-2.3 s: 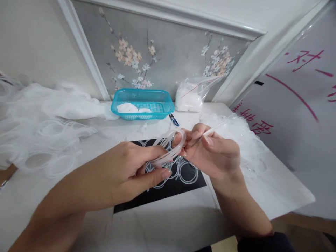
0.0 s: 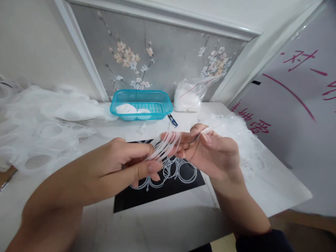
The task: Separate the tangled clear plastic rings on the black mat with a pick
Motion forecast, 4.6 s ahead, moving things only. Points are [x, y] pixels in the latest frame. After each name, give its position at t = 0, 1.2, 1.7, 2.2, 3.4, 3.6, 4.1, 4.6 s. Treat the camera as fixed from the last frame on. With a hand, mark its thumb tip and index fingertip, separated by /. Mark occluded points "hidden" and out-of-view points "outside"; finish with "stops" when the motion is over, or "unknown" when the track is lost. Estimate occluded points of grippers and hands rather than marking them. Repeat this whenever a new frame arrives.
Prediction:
white-handled pick: [205, 131] [203, 131] [203, 131] [202, 131] [195, 132] [196, 131] [198, 131] [199, 131]
bunch of clear plastic rings: [165, 146] [165, 151] [164, 151] [164, 151] [163, 155] [164, 155] [160, 156] [151, 149]
left hand: [160, 167]/[156, 182] [165, 170]/[157, 184] [164, 169]/[158, 184] [166, 173]/[155, 182] [166, 177]/[162, 178] [166, 179]/[158, 182] [164, 180]/[154, 190] [154, 179]/[169, 172]
right hand: [202, 136]/[187, 139] [191, 139]/[182, 139] [193, 139]/[185, 138] [192, 138]/[184, 139] [181, 140]/[171, 141] [180, 140]/[172, 141] [184, 139]/[177, 140] [177, 143]/[174, 140]

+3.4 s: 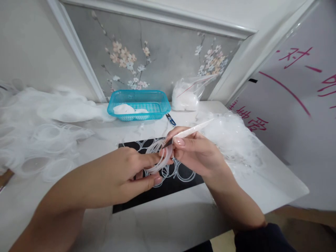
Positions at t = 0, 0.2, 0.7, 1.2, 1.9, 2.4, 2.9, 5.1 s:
white-handled pick: [189, 132] [189, 131] [191, 131] [192, 131] [199, 105] [250, 88] [317, 79] [151, 164]
bunch of clear plastic rings: [159, 155] [159, 155] [156, 156] [147, 150] [132, 132] [130, 102] [137, 111] hidden
leftover clear plastic ring webbing: [168, 172] [168, 172] [168, 172] [168, 172] [168, 172] [168, 172] [168, 172] [135, 178]
left hand: [162, 177]/[159, 178] [163, 178]/[155, 182] [160, 179]/[151, 189] [149, 178]/[164, 172] [130, 137]/[140, 112] [137, 102]/[133, 94] [141, 113]/[140, 110] [39, 156]/[29, 145]
right hand: [175, 140]/[166, 141] [173, 140]/[166, 142] [178, 139]/[171, 140] [171, 143]/[168, 140] [202, 101]/[198, 104] [256, 85]/[252, 90] [327, 76]/[316, 78] [145, 195]/[145, 193]

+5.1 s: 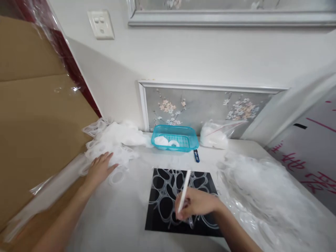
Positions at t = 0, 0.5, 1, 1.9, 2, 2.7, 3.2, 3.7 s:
white-handled pick: [184, 191] [194, 192] [203, 193] [233, 197] [238, 198] [168, 210] [169, 201] [177, 221]
sheet of joined clear plastic rings: hidden hidden hidden [109, 153] [115, 163] [132, 190] [133, 194] [135, 193]
stack of translucent ring sheets: [111, 154] [111, 154] [112, 162] [109, 151] [114, 160] [122, 184] stops
left hand: [115, 162]/[112, 154] [109, 164]/[111, 165] [99, 167]/[102, 160] [97, 146]/[93, 146] [104, 152]/[103, 152] [146, 194]/[145, 186] [145, 196]/[145, 198] [151, 204]/[149, 201]

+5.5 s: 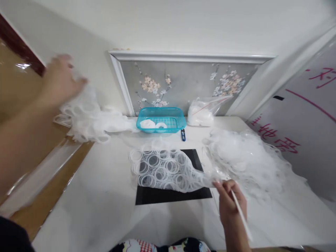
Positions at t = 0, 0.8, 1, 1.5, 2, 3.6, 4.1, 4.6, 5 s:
white-handled pick: [240, 213] [192, 205] [197, 205] [256, 196] [265, 211] [228, 180] [198, 146] [200, 132] [185, 172]
sheet of joined clear plastic rings: [165, 169] [162, 162] [163, 161] [169, 167] [177, 179] [170, 176] [170, 178] [169, 158] [164, 157]
stack of translucent ring sheets: [81, 112] [101, 123] [101, 123] hidden hidden hidden hidden hidden hidden
left hand: [101, 89]/[101, 94] [175, 178]/[176, 186] [172, 176]/[173, 184] [87, 142]/[86, 139] unknown
right hand: [217, 182]/[229, 195] [177, 183]/[189, 193] [181, 179]/[196, 190] [230, 180]/[240, 186] [244, 188]/[253, 199] [211, 170]/[222, 175] [195, 140]/[197, 142] [198, 125]/[202, 129] [180, 167]/[185, 168]

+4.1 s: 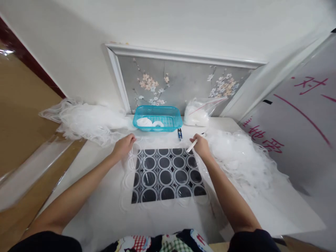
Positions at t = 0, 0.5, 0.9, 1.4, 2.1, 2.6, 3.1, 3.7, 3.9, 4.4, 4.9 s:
white-handled pick: [193, 144] [196, 130] [180, 169] [165, 166] [170, 192] [205, 186] [264, 141] [178, 157] [163, 164] [158, 166] [158, 168]
sheet of joined clear plastic rings: [165, 175] [166, 156] [160, 155] [161, 155] [162, 157] [162, 153] [172, 134] [161, 152] [163, 154] stops
left hand: [135, 139]/[135, 141] [138, 129]/[138, 129] [143, 171]/[146, 163] [141, 200]/[143, 182] [133, 186]/[137, 186] [127, 158]/[129, 160] [122, 90]/[119, 87] [142, 173]/[143, 169] [139, 193]/[144, 187] [137, 199]/[146, 192] [138, 199]/[148, 191]
right hand: [191, 139]/[193, 141] [194, 124]/[198, 127] [176, 165]/[181, 166] [154, 162]/[148, 166] [159, 190]/[157, 185] [200, 171]/[199, 177] [243, 112]/[256, 124] [168, 152]/[162, 156] [150, 165]/[147, 168] [147, 176]/[147, 180] [148, 176]/[147, 180]

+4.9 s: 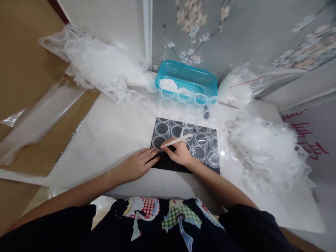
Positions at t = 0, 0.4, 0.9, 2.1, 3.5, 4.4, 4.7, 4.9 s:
white-handled pick: [176, 141] [189, 125] [200, 148] [185, 149] [204, 154] [222, 157] [223, 157] [221, 160]
sheet of joined clear plastic rings: [185, 127] [183, 119] [186, 127] [189, 124] stops
left hand: [149, 163]/[160, 159] [148, 164]/[159, 160] [160, 155]/[158, 149] [168, 150]/[167, 127] [182, 153]/[181, 129] [198, 155]/[201, 131] [197, 157]/[197, 131] [199, 157]/[198, 131]
right hand: [163, 146]/[161, 149] [185, 123]/[179, 123] [183, 147]/[179, 147] [168, 150]/[165, 150] [187, 154]/[183, 154] [205, 155]/[200, 154] stops

